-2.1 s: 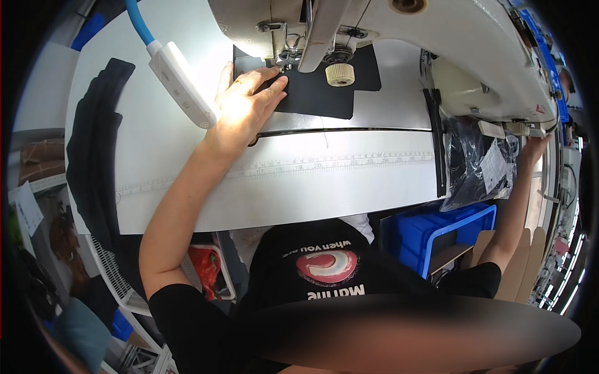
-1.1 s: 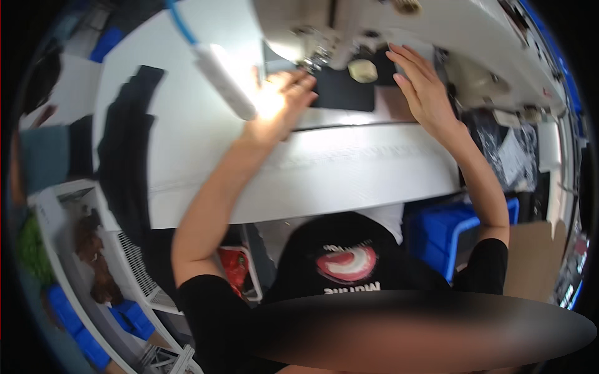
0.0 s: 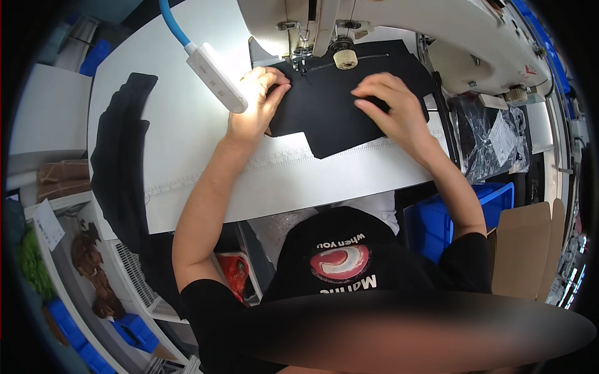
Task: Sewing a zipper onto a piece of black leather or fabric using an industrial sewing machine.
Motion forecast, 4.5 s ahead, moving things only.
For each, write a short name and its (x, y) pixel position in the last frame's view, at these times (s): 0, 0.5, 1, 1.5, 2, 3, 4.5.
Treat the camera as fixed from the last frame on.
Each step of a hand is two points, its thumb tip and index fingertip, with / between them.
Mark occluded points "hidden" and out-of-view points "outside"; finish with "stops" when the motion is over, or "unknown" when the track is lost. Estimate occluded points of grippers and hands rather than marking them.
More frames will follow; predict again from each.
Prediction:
left hand: (285, 87)/(284, 81) (286, 91)/(287, 86) (287, 88)/(287, 84) (303, 84)/(295, 78) (273, 95)/(267, 92) (301, 83)/(290, 77) (301, 85)/(292, 75)
right hand: (359, 103)/(361, 89) (334, 63)/(339, 61) (313, 88)/(312, 82) (340, 95)/(350, 96) (342, 98)/(341, 93) (428, 37)/(417, 25) (330, 83)/(345, 77)

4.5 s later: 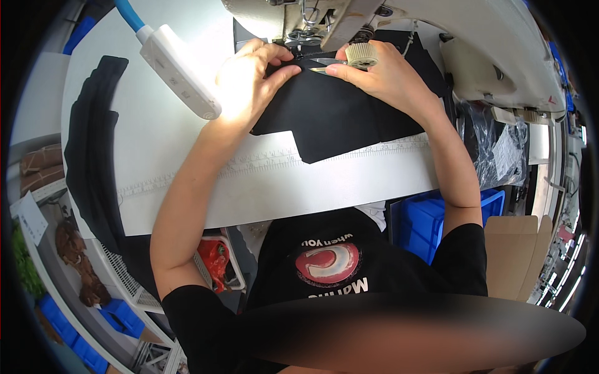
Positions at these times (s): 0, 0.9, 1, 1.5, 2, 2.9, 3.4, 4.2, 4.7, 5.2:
black fabric panel with sewn zipper: (344, 103) (339, 103) (340, 103) (339, 97) (344, 99) (346, 100) (347, 98) (347, 92) (347, 89) (350, 88)
metal thread snips: (335, 65) (329, 63) (326, 63) (330, 61) hidden hidden (403, 27) (403, 27) (403, 27) hidden
left hand: (293, 70)/(284, 57) (287, 64)/(287, 58) (285, 65)/(285, 58) (252, 74)/(261, 62) (290, 98)/(286, 67) (305, 119)/(297, 68) (312, 115)/(296, 69) (308, 107)/(298, 63) (305, 105)/(295, 62) (308, 102)/(298, 62)
right hand: (328, 71)/(346, 65) (325, 76)/(337, 60) (322, 76)/(335, 59) (343, 63)/(354, 45) (381, 45)/(391, 32) (383, 47)/(394, 48) (395, 54)/(400, 43) (558, 79)/(561, 78) unknown

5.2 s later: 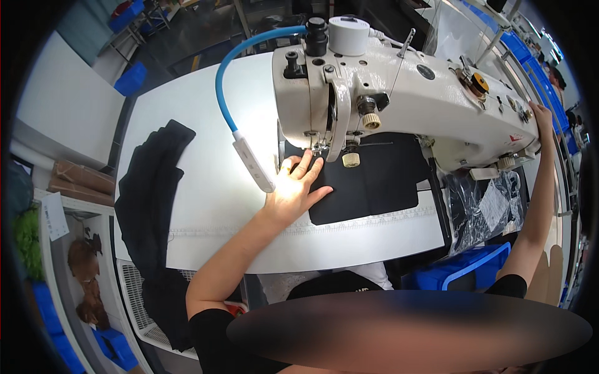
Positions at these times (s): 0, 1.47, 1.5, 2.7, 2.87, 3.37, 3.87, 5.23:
black fabric panel with sewn zipper: (360, 178) (342, 263) (342, 264) (358, 260) (354, 262) (167, 305) (174, 311) hidden
black fabric panel with slot: hidden hidden hidden hidden hidden hidden (156, 186) (248, 244)
metal thread snips: hidden (391, 138) (388, 143) (329, 218) (326, 224) (398, 129) (403, 131) (403, 131)
left hand: (328, 189)/(320, 159) (304, 265)/(301, 258) (302, 255)/(299, 249) (302, 253)/(306, 249) (310, 255)/(311, 252) (160, 342)/(158, 343) (169, 149)/(157, 137) (273, 190)/(261, 189)
right hand: (530, 99)/(531, 104) (400, 142)/(404, 138) (400, 146)/(404, 142) (335, 222)/(339, 209) (340, 222)/(343, 208) (401, 130)/(400, 114) (410, 159)/(410, 146) (440, 218)/(441, 214)

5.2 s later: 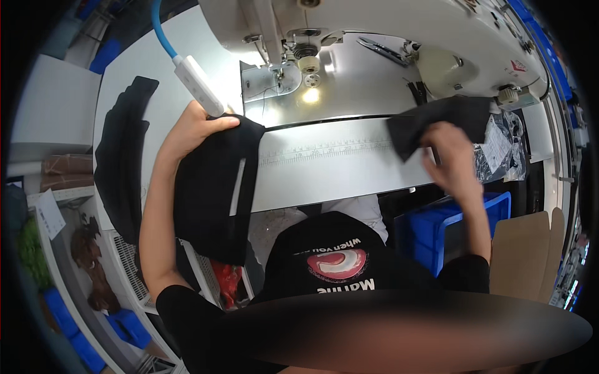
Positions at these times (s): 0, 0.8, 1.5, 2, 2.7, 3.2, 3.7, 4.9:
black fabric panel with slot: (217, 185) (261, 156) (253, 174) (256, 166) (264, 156) (256, 144) stops
dark gray lining piece: (438, 122) (369, 122) (377, 112) (377, 112) (396, 123) (364, 142) (364, 139) (352, 162)
left hand: (240, 124)/(228, 125) (271, 72)/(261, 77) (280, 111)/(275, 108) (276, 91)/(266, 90) (249, 80)/(245, 61) (310, 156)/(323, 146) (320, 144)/(320, 139) (332, 156)/(330, 126)
right hand: (433, 150)/(434, 144) (359, 136)/(357, 130) (292, 97)/(282, 83) (306, 107)/(298, 83) (409, 160)/(408, 145) (395, 167)/(391, 154) (399, 145)/(404, 142) (427, 118)/(436, 116)

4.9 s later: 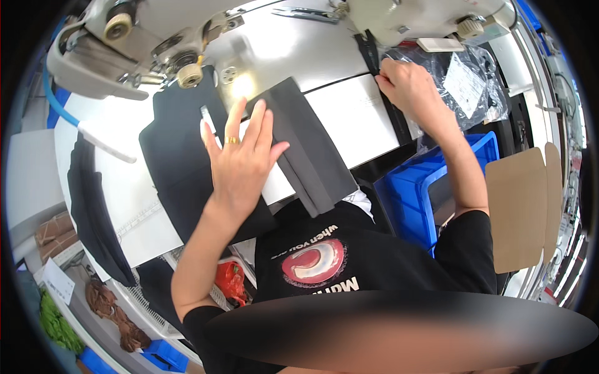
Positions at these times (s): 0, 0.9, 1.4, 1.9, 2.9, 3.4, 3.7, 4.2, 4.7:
black fabric panel with slot: (192, 168) (192, 168) (192, 168) (192, 168) (192, 168) (192, 168) (192, 168) (200, 181) (206, 170)
dark gray lining piece: (304, 145) (304, 143) (300, 144) (302, 143) (310, 130) (306, 135) (306, 133) (286, 152) (277, 141)
black zipper: (386, 89) (277, 151) (271, 149) (274, 148) (286, 140) (287, 140) (286, 139) (268, 158) (243, 148)
left hand: (280, 146)/(267, 116) (257, 132)/(268, 118) (257, 127)/(260, 111) (252, 121)/(262, 106) (270, 128)/(261, 95) (280, 147)/(261, 98) (269, 211)/(250, 165) (222, 250)/(220, 219) (241, 232)/(248, 216)
right hand: (380, 73)/(390, 69) (288, 109)/(281, 93) (289, 115)/(276, 94) (289, 111)/(277, 95) (317, 196)/(309, 192) (287, 123)/(275, 101) (288, 120)/(273, 97) (266, 140)/(253, 116) (253, 129)/(233, 116)

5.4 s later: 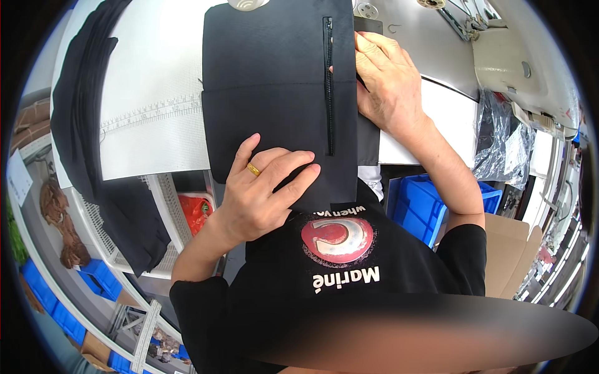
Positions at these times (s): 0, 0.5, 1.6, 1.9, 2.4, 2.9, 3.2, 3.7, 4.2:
left hand: (275, 192)/(311, 166) (276, 192)/(310, 167) (301, 213)/(308, 169) (308, 64)/(316, 36) (310, 59)/(316, 34) (312, 57)/(325, 31) (317, 64)/(323, 34) (314, 64)/(322, 36) (316, 73)/(320, 38)

